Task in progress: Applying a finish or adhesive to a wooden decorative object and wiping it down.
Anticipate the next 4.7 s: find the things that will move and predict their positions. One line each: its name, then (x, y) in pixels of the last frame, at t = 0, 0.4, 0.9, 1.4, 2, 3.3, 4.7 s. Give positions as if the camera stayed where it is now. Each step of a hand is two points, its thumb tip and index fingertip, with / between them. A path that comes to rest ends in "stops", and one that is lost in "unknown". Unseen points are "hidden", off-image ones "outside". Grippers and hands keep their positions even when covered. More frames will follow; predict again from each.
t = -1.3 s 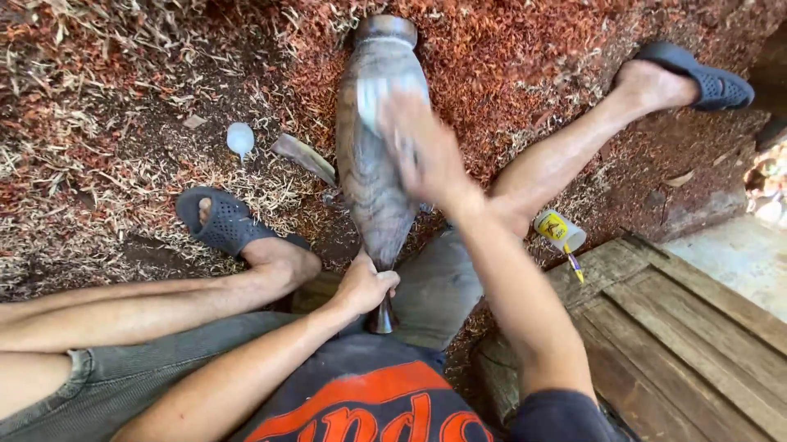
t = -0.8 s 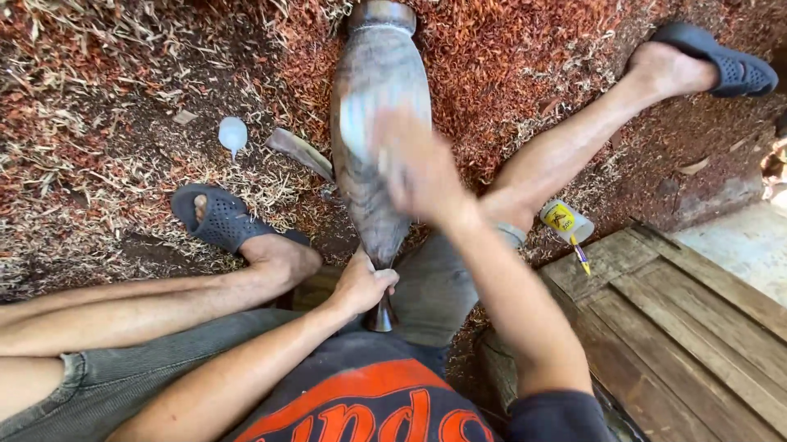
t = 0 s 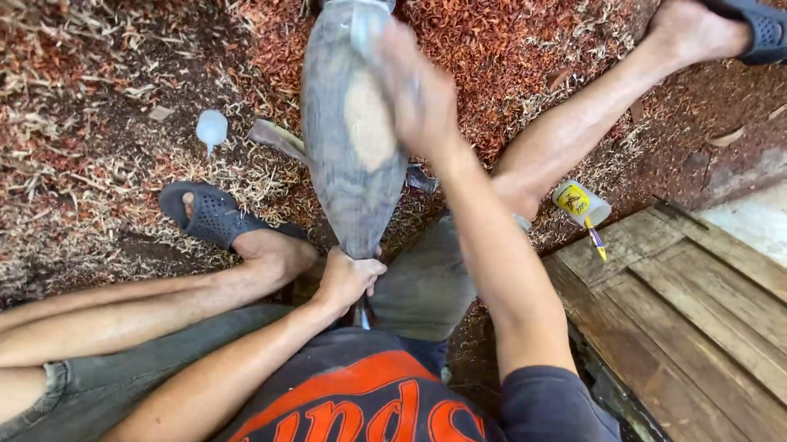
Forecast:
wooden vase: (354, 133) (348, 137) (356, 137) (354, 138) (357, 133) (332, 165) (332, 165)
pale blue sandpaper piece: (368, 32) (377, 171) (377, 118) (369, 111) (366, 14) (328, 127) (355, 180)
small translucent glue bottle: (211, 128) (211, 128) (211, 128) (211, 128) (211, 128) (211, 128) (203, 101)
left hand: (382, 266)/(381, 260) (381, 267)/(374, 268) (382, 267)/(378, 271) (381, 270)/(383, 252) (383, 268)/(384, 248) (210, 279)/(200, 225) (223, 127)/(202, 82)
right hand: (389, 105)/(370, 79) (400, 167)/(390, 138) (399, 148)/(387, 118) (403, 144)/(380, 115) (389, 62)/(373, 35) (367, 166)/(341, 141) (385, 198)/(367, 175)

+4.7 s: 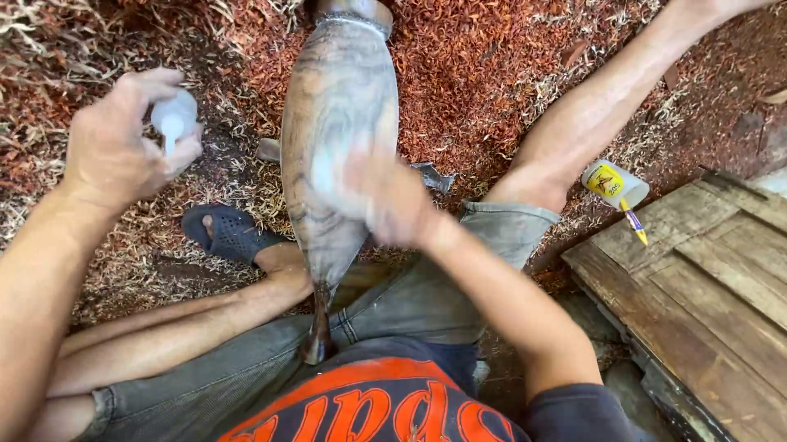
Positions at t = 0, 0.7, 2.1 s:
pale blue sandpaper piece: (337, 176) (433, 78) (412, 73)
small translucent glue bottle: (173, 115) (277, 151) (239, 161)
left hand: (201, 138)/(170, 96) (296, 175)/(288, 136) (254, 194)/(259, 159)
right hand: (370, 191)/(349, 169) (454, 86)/(454, 59) (430, 79)/(406, 70)

